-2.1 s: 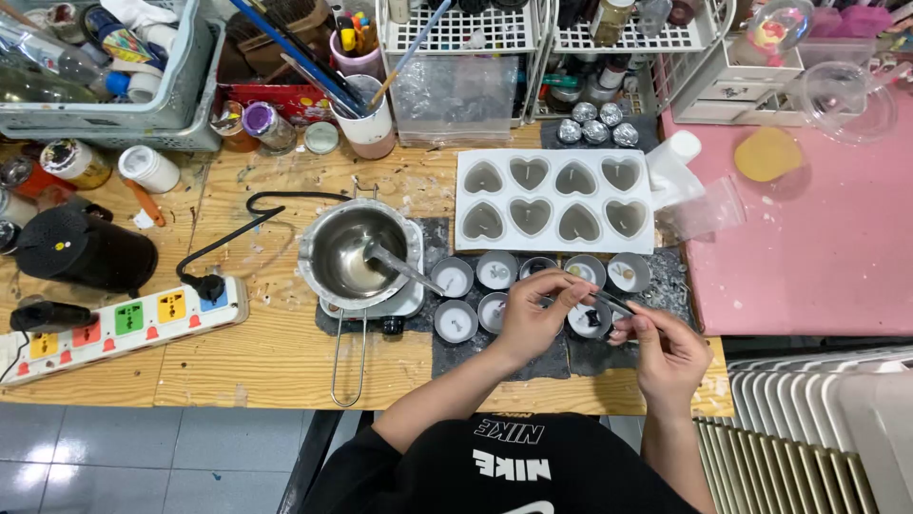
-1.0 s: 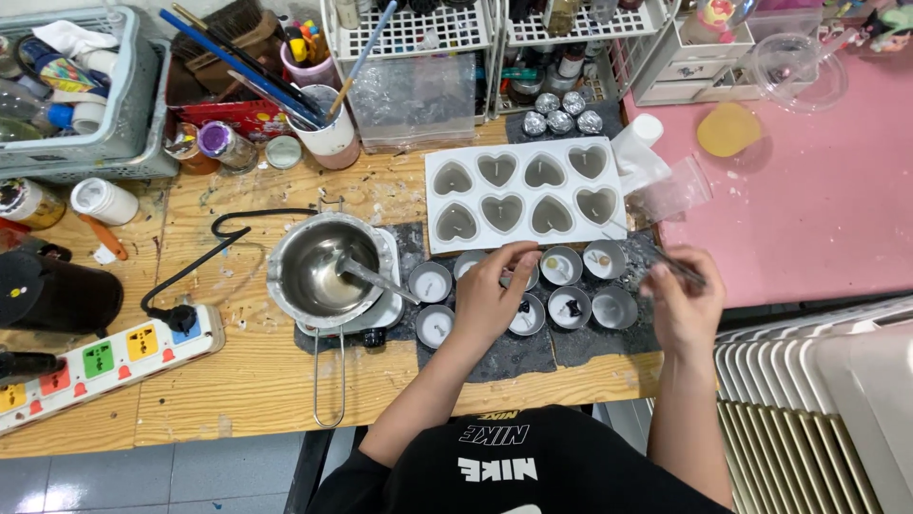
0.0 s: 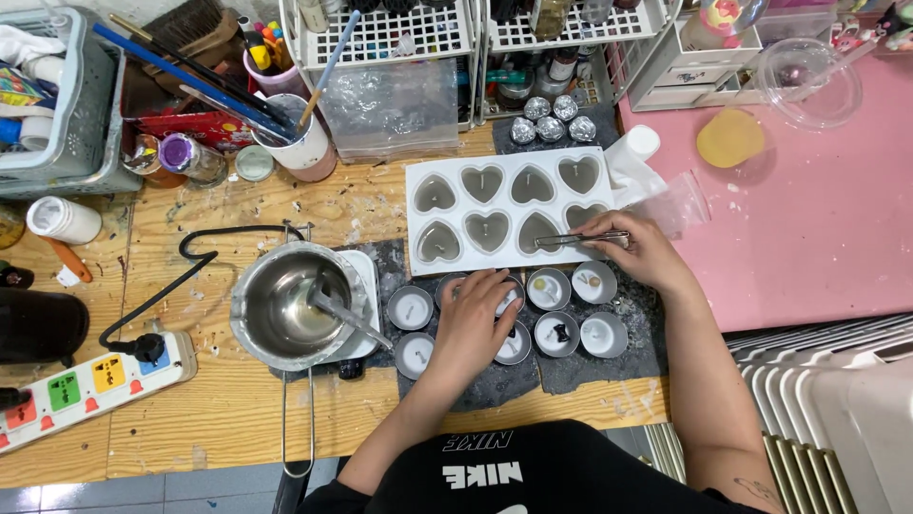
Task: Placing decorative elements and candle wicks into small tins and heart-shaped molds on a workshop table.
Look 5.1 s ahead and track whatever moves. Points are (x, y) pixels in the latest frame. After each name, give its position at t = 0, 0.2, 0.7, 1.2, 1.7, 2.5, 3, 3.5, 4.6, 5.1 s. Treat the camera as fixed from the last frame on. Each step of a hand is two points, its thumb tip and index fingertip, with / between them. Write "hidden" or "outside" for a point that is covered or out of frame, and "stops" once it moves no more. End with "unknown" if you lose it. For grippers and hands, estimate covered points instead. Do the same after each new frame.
metal tweezers: (579, 238) (581, 239) (583, 231) (579, 231) (577, 232) (595, 229) (627, 247) (701, 351) (704, 358) (701, 366)
short white candle wick: (536, 244) (535, 244) (536, 238) (537, 239) (537, 239) (545, 233) (570, 243) hidden hidden hidden
left hand: (516, 304)/(510, 287) (516, 304)/(508, 285) (516, 305)/(505, 282) (518, 305)/(505, 282) (518, 308)/(506, 282) (518, 311)/(506, 284) (516, 311)/(505, 282) (530, 318)/(520, 288) (626, 299)/(636, 286) (655, 275)/(654, 276)
right hand: (594, 246)/(591, 235) (590, 246)/(589, 237) (587, 237)/(590, 228) (585, 238)/(589, 226) (581, 238)/(585, 230) (592, 234)/(597, 225) (625, 250)/(632, 241) (687, 349)/(701, 341) (690, 350)/(703, 348) (682, 355)/(693, 351)

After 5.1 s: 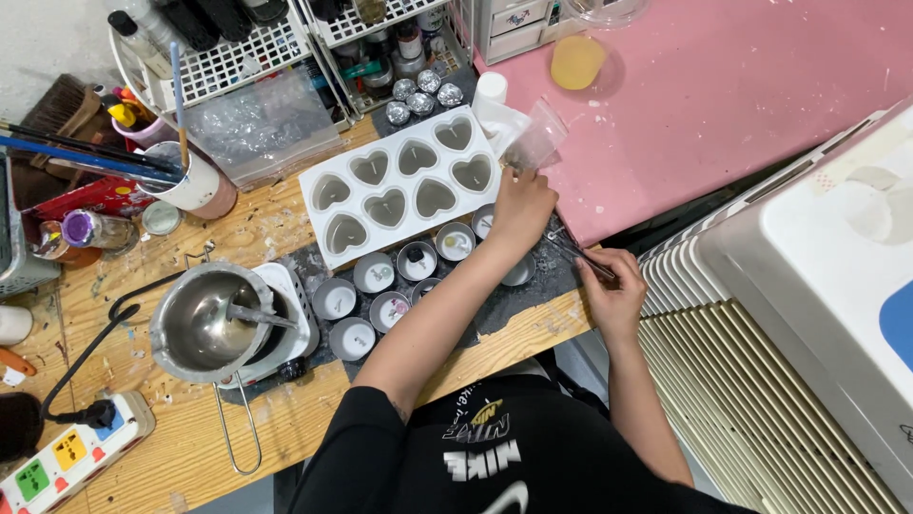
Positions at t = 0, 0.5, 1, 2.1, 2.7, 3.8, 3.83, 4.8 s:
metal tweezers: (588, 261) (565, 267) hidden hidden hidden (534, 282) stops
short white candle wick: hidden (536, 199) (528, 236) (524, 284) (491, 267) (458, 262) (456, 262) (443, 265)
left hand: (542, 202)/(543, 204) (534, 204)/(529, 201) (522, 237)/(519, 233) (510, 283)/(512, 299) (477, 267)/(484, 273) (451, 275)/(447, 250) (449, 274)/(445, 251) (436, 277)/(431, 260)
right hand: (580, 262)/(587, 254) (571, 257)/(579, 245) (539, 240)/(536, 234) (534, 281)/(539, 279) (547, 232)/(552, 218) (472, 256)/(466, 258) (469, 256)/(463, 257) (448, 264)/(446, 259)

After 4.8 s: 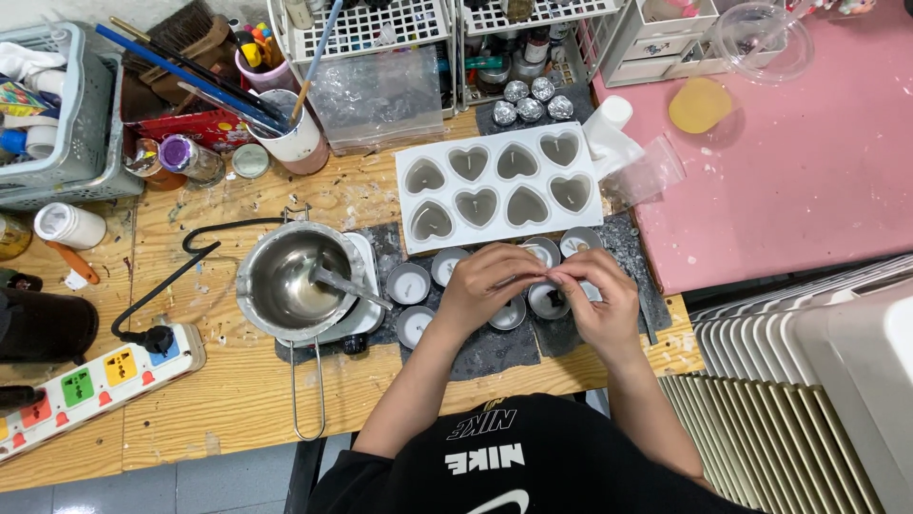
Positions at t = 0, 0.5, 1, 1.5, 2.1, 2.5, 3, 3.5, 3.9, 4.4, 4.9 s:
short white candle wick: (548, 274) (551, 268) (552, 261) (529, 208) (521, 203) stops
left hand: (538, 284)/(540, 266) (543, 278)/(537, 259) (545, 273)/(536, 256) (504, 253)/(498, 236) (509, 257)/(498, 236) stops
right hand: (554, 275)/(555, 269) (562, 273)/(562, 262) (565, 268)/(564, 257) (536, 214)/(537, 207) (524, 209)/(525, 201) stops

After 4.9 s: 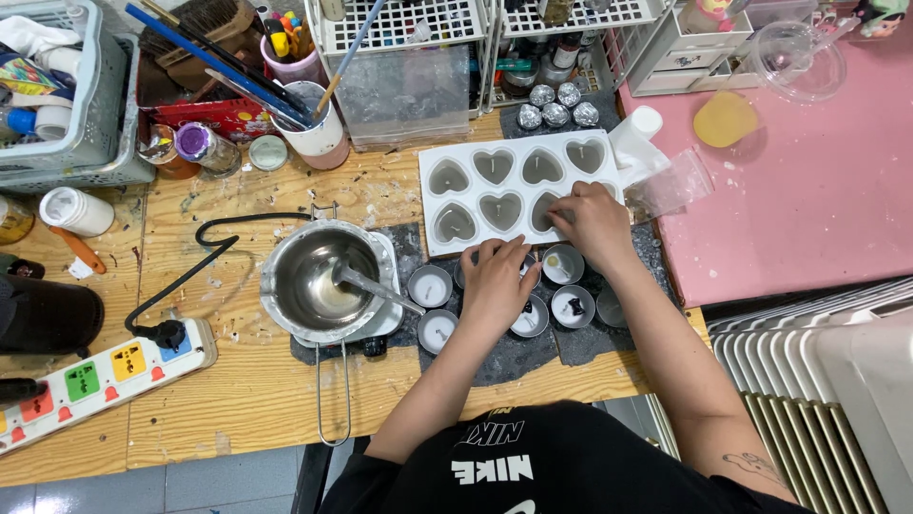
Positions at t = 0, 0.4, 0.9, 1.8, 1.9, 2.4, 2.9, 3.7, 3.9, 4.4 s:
metal tweezers: hidden hidden hidden (669, 331) (669, 331) (669, 331) (657, 317) (636, 291) (642, 273) (681, 170)
left hand: (538, 269)/(526, 248) (537, 270)/(526, 248) (538, 269)/(526, 248) (541, 268)/(534, 247) (540, 268)/(534, 247) (536, 268)/(529, 246) (550, 270)/(545, 246) (619, 272)/(619, 252) (602, 263)/(604, 255) (593, 252)/(593, 244)
right hand: (552, 221)/(554, 211) (552, 220)/(555, 214) (557, 210)/(560, 202) (663, 278)/(665, 270) (642, 250)/(644, 238) (654, 245)/(674, 245) (672, 303)/(680, 299) (626, 299)/(638, 270) (642, 282)/(638, 265) (674, 174)/(668, 162)

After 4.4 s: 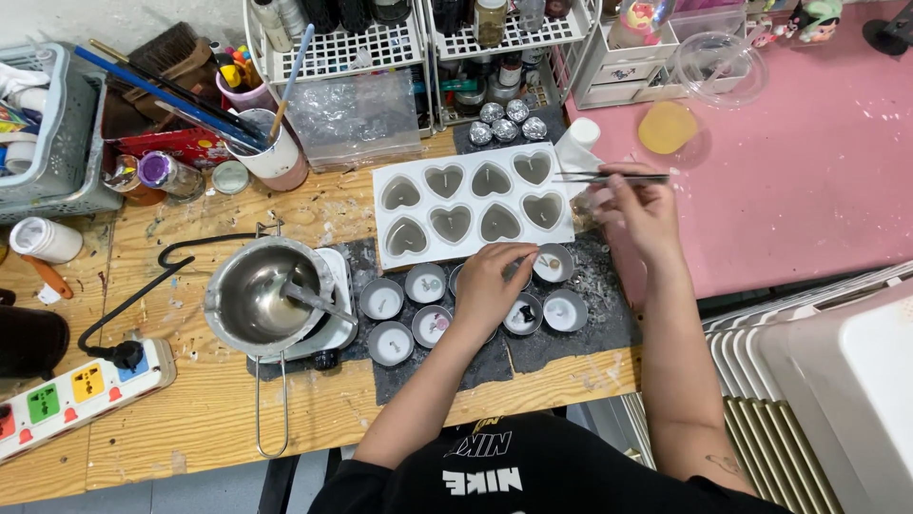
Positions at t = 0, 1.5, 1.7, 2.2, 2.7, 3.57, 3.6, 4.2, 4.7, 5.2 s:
metal tweezers: (613, 177) (580, 194) (580, 194) (578, 194) (584, 198) (579, 196) (579, 195) (594, 189) (570, 153) (567, 155)
right hand: (612, 181)/(606, 170) (580, 198)/(575, 194) (579, 197)/(575, 192) (575, 199)/(572, 194) (585, 203)/(580, 197) (579, 200)/(574, 195) (579, 200)/(574, 195) (593, 194)/(587, 189) (566, 160)/(565, 152) (565, 156)/(567, 151)

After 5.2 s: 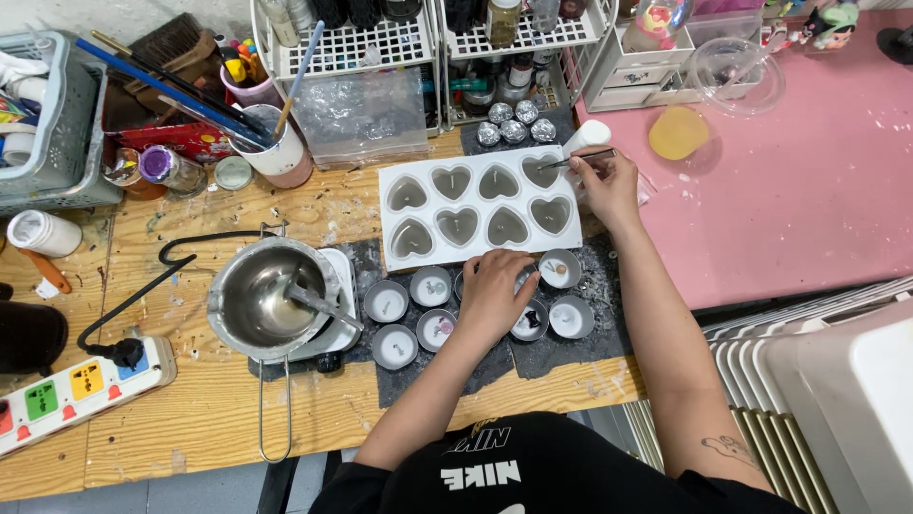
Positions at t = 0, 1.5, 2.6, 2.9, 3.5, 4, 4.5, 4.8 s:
metal tweezers: (576, 160) (575, 164) (624, 185) (622, 195) (575, 169) (578, 167) (602, 180) (645, 187)
short white candle wick: (539, 170) (539, 170) (539, 170) (539, 170) (539, 170) (545, 170) (557, 180) (581, 179)
right hand: (574, 161)/(575, 156) (573, 166)/(575, 160) (620, 185)/(619, 183) (620, 197)/(625, 190) (568, 169)/(571, 166) (573, 168)/(575, 164) (598, 178)/(598, 175) (649, 190)/(648, 187)

